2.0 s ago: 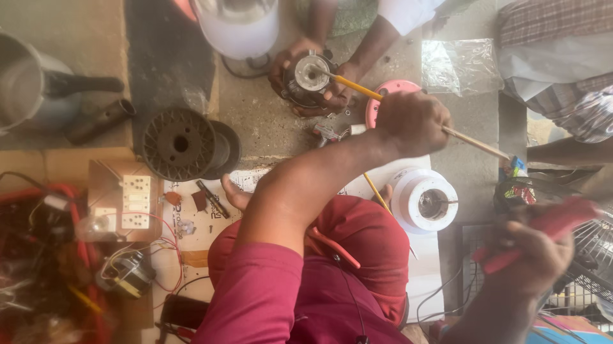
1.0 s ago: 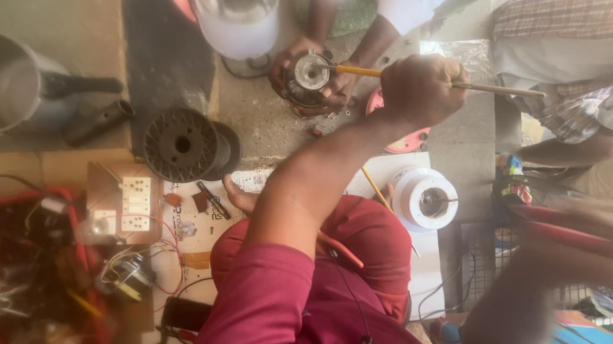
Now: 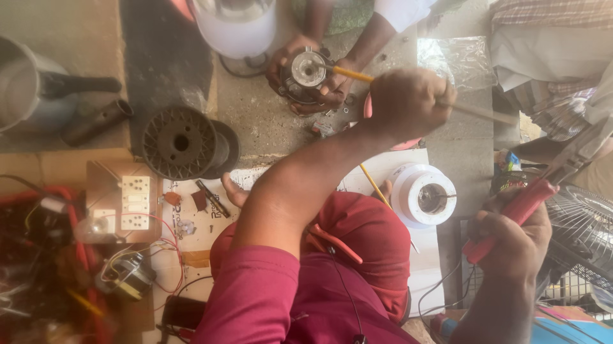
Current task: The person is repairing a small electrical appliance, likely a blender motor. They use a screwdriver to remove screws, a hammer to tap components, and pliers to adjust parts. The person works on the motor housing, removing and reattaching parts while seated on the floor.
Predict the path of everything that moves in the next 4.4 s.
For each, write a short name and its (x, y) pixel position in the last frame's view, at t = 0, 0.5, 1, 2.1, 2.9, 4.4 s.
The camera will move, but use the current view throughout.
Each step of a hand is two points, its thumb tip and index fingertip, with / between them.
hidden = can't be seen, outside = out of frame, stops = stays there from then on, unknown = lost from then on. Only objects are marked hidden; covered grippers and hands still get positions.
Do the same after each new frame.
long yellow-sleeved screwdriver: (421, 94) (422, 74) (418, 98) (399, 117) (394, 119) (423, 90)
large red-handled pliers: (538, 191) (506, 164) (577, 242) (461, 213) (515, 260) (511, 194)
left hand: (454, 89)/(439, 100) (450, 68)/(450, 73) (450, 89)/(435, 103) (433, 110)/(416, 126) (426, 116)/(411, 127) (450, 92)/(446, 95)
right hand: (488, 217)/(501, 201) (474, 207)/(484, 183) (537, 218)/(551, 209) (420, 220)/(441, 216) (431, 226)/(446, 221) (467, 217)/(477, 189)

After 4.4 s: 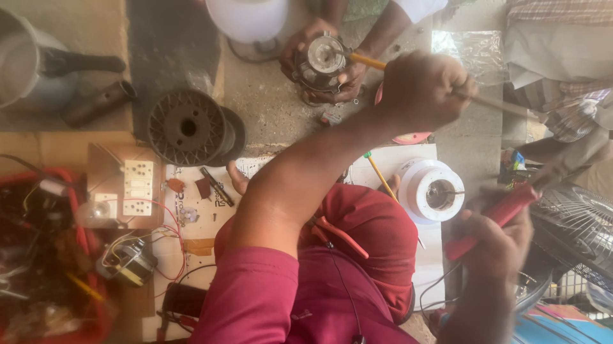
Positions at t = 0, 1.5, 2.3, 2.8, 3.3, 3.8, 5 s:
long yellow-sleeved screwdriver: (441, 85) (411, 124) (472, 145) (468, 136) (442, 121) (431, 123) (373, 153)
large red-handled pliers: (522, 196) (537, 180) (608, 221) (607, 203) (590, 174) (580, 179) (464, 217)
black motor housing with metal hub: (323, 63) (323, 63) (332, 75) (329, 68) (333, 68) (333, 67) (309, 81)
left hand: (468, 89)/(464, 92) (437, 141)/(430, 139) (326, 80)/(336, 53) (345, 78)/(317, 42) (348, 79)/(324, 49) (343, 86)/(327, 46) (419, 188)/(385, 173)
right hand: (475, 217)/(488, 189) (473, 190)/(512, 161) (562, 217)/(603, 208) (544, 199)/(584, 190) (511, 176)/(547, 162) (484, 166)/(524, 161) (385, 220)/(410, 208)

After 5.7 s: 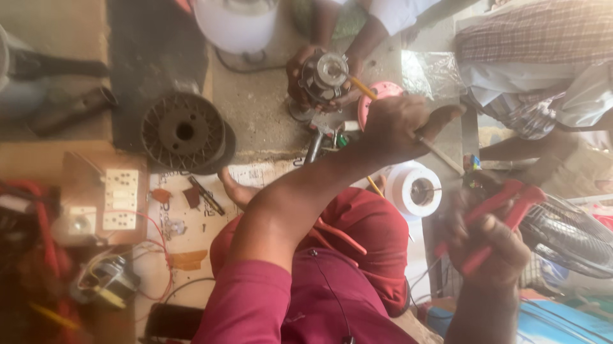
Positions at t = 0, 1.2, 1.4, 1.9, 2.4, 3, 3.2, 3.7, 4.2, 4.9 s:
long yellow-sleeved screwdriver: (402, 124) (406, 121) (410, 133) (400, 125) (401, 135) (396, 130) (385, 120) (392, 126) (379, 124) (414, 164)
large red-handled pliers: (512, 201) (457, 218) (494, 293) (544, 289) (498, 233) (456, 244) (417, 232) (458, 258) (419, 208) (451, 178)
left hand: (456, 115)/(411, 133) (454, 128)/(424, 138) (440, 143)/(428, 141) (438, 132)/(412, 141) (452, 137)/(414, 151) (446, 129)/(410, 143) (434, 129)/(407, 140) (441, 123)/(403, 148) (425, 119)/(397, 139) (426, 157)/(425, 104)
right hand: (488, 221)/(478, 192) (406, 243)/(428, 240) (408, 244)/(431, 239) (435, 251)/(455, 245) (436, 235)/(462, 233) (407, 231)/(431, 237) (384, 235)/(412, 244) (406, 233)/(427, 242) (381, 230)/(398, 224) (411, 188)/(420, 177)

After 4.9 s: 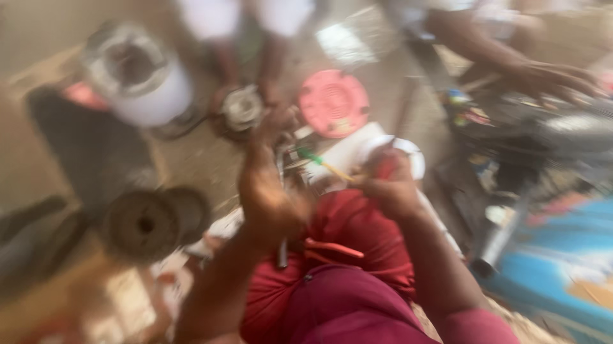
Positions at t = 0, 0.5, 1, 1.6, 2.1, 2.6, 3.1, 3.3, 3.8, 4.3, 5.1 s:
long yellow-sleeved screwdriver: (352, 156) (387, 159) (379, 154) (382, 141) (368, 155) (347, 138) (345, 134) (345, 132) (338, 139) (342, 134) (330, 144)
large red-handled pliers: (392, 153) (372, 160) (367, 153) (369, 127) (364, 131) (355, 110) (355, 102) (355, 100) (362, 104) (500, 139) (493, 249)
black motor housing with metal hub: (241, 111) (257, 110) (260, 116) (246, 123) stops
left hand: (323, 171)/(290, 126) (268, 116)/(263, 89) (281, 126)/(242, 97) (432, 165)/(414, 106) (414, 168)/(432, 153) (390, 152)/(404, 137) (384, 152)/(395, 137) (382, 150)/(393, 134) (384, 153)/(365, 140) (373, 116)/(359, 131) (366, 133)/(348, 144)
right hand: (359, 180)/(364, 165) (372, 176)/(365, 169) (366, 174)/(359, 165) (361, 154)/(352, 154) (354, 139)/(340, 142) (342, 110)/(331, 114) (338, 106)/(328, 109) (337, 104)/(327, 107) (349, 113)/(339, 114) (484, 169)/(473, 146) (405, 234)/(442, 230)

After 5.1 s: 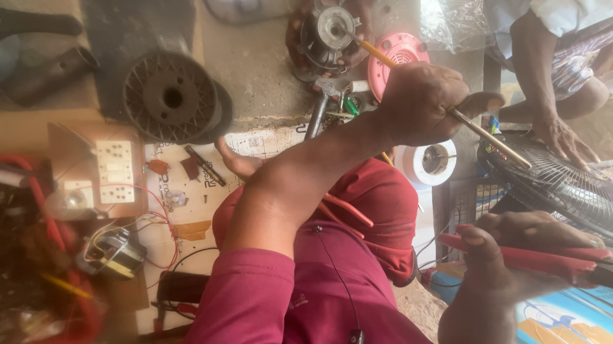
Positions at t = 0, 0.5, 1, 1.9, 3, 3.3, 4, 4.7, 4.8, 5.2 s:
long yellow-sleeved screwdriver: (433, 99) (431, 98) (414, 113) (411, 105) (418, 98) (416, 101) (415, 102) (416, 96) (410, 93) (359, 128)
large red-handled pliers: (560, 265) (512, 214) (568, 258) (526, 254) (580, 318) (579, 289) (594, 274) (532, 287) (477, 198) (488, 215)
left hand: (492, 103)/(447, 109) (489, 109)/(439, 111) (463, 123)/(415, 125) (451, 104)/(412, 114) (449, 107)/(427, 112) (442, 111)/(427, 115) (433, 109)/(426, 117) (450, 101)/(430, 110) (437, 104)/(425, 111) (457, 52)/(438, 61)
right hand: (463, 219)/(507, 230) (446, 223)/(481, 211) (478, 239)/(514, 240) (439, 232)/(479, 231) (447, 218)/(474, 212) (477, 239)/(499, 239) (512, 230)/(518, 241) (448, 217)/(473, 215) (430, 207)/(455, 206) (388, 195)/(402, 175)

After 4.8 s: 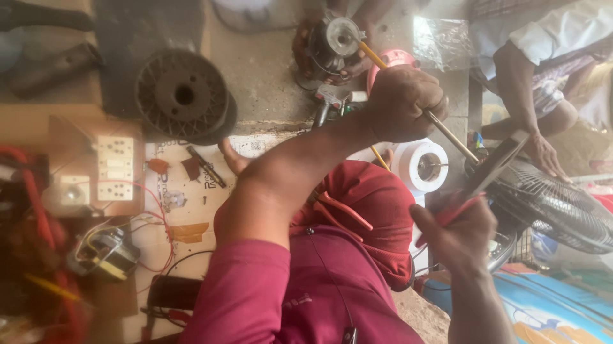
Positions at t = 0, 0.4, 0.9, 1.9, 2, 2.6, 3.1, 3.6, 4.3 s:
long yellow-sleeved screwdriver: (414, 98) (365, 130) (317, 160) (389, 157) (390, 159) (397, 162) hidden hidden hidden
large red-handled pliers: (469, 196) (484, 206) (365, 176) (391, 151) (390, 151) (376, 146) (340, 133) hidden hidden
left hand: (437, 110)/(427, 115) (455, 65)/(437, 73) (310, 119)/(323, 131) outside outside outside outside outside outside
right hand: (427, 205)/(450, 204) (392, 191)/(404, 173) (350, 202)/(354, 192) (395, 155)/(397, 162) (394, 151)/(396, 163) (380, 140)/(395, 157) (301, 49)/(290, 76) (326, 125)/(327, 123) (150, 132)/(173, 53)

